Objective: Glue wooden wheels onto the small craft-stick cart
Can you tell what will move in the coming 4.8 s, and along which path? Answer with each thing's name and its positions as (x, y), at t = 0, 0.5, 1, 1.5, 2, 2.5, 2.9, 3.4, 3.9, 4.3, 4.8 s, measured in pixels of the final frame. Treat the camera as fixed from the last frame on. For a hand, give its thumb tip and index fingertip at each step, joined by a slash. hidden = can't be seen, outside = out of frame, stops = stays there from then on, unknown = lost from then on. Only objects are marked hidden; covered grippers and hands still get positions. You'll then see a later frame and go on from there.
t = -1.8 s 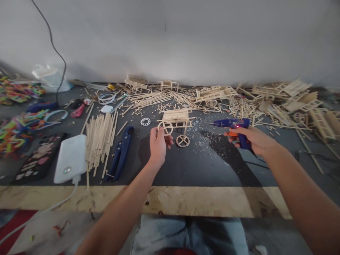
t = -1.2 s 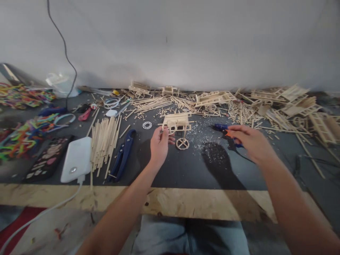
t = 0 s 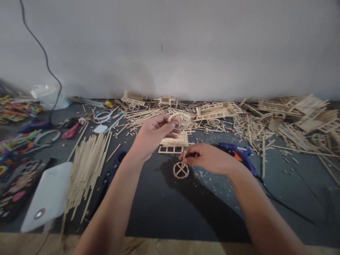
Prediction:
wooden spoked wheel: (175, 120) (181, 118) (185, 122) (187, 123) (187, 124) (187, 125) (186, 125) (186, 127) (188, 131) (177, 149) (179, 152)
wooden spoked wheel with axle stick: (181, 169) (189, 170) (189, 173) (190, 175) (191, 177) (193, 177) (193, 177) (191, 171) (184, 155) (177, 167) (176, 167)
left hand: (176, 123)/(179, 123) (177, 121)/(180, 119) (179, 124)/(183, 120) (181, 126)/(185, 121) (181, 127)/(185, 122) (181, 128)/(185, 123) (181, 128)/(185, 124) (177, 130)/(186, 125) (172, 122)/(179, 112) (180, 132)/(185, 123) (184, 146)/(191, 133)
right hand: (184, 161)/(180, 163) (185, 147)/(180, 148) (185, 142)/(180, 145) (187, 141)/(184, 148) (187, 140)/(189, 152) (187, 140)/(185, 149) (186, 140)/(187, 150) (185, 140)/(182, 145) (185, 142)/(183, 147) (179, 157)/(176, 160) (180, 161)/(175, 162)

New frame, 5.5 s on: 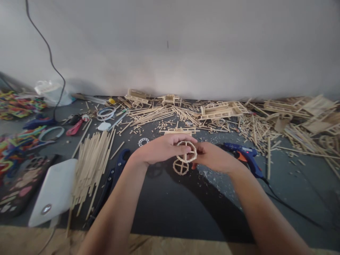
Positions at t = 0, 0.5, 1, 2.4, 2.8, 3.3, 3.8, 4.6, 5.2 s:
left hand: (193, 148)/(200, 143) (191, 150)/(196, 153) (188, 151)/(188, 155) (187, 152)/(188, 155) (187, 152)/(187, 155) (189, 153)/(190, 155) (190, 152)/(191, 153) (195, 150)/(199, 144) (197, 151)/(200, 144)
right hand: (187, 160)/(185, 161) (187, 141)/(181, 135) (184, 142)/(179, 136) (184, 142)/(179, 135) (184, 143)/(179, 135) (185, 142)/(179, 135) (184, 142)/(179, 134) (205, 130)/(201, 131) (204, 134)/(200, 136)

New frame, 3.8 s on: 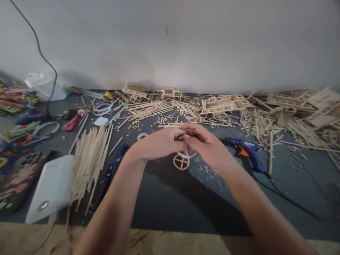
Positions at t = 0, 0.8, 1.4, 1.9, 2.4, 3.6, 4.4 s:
left hand: (190, 146)/(192, 147) (197, 145)/(200, 138) (199, 145)/(201, 139) (198, 143)/(201, 135) (194, 138)/(197, 128) (197, 141)/(200, 133) (197, 141)/(200, 137)
right hand: (185, 136)/(179, 128) (207, 124)/(202, 125) (206, 127)/(201, 130) (205, 129)/(199, 129) (202, 140)/(197, 143) (188, 154)/(193, 158) (187, 154)/(191, 160)

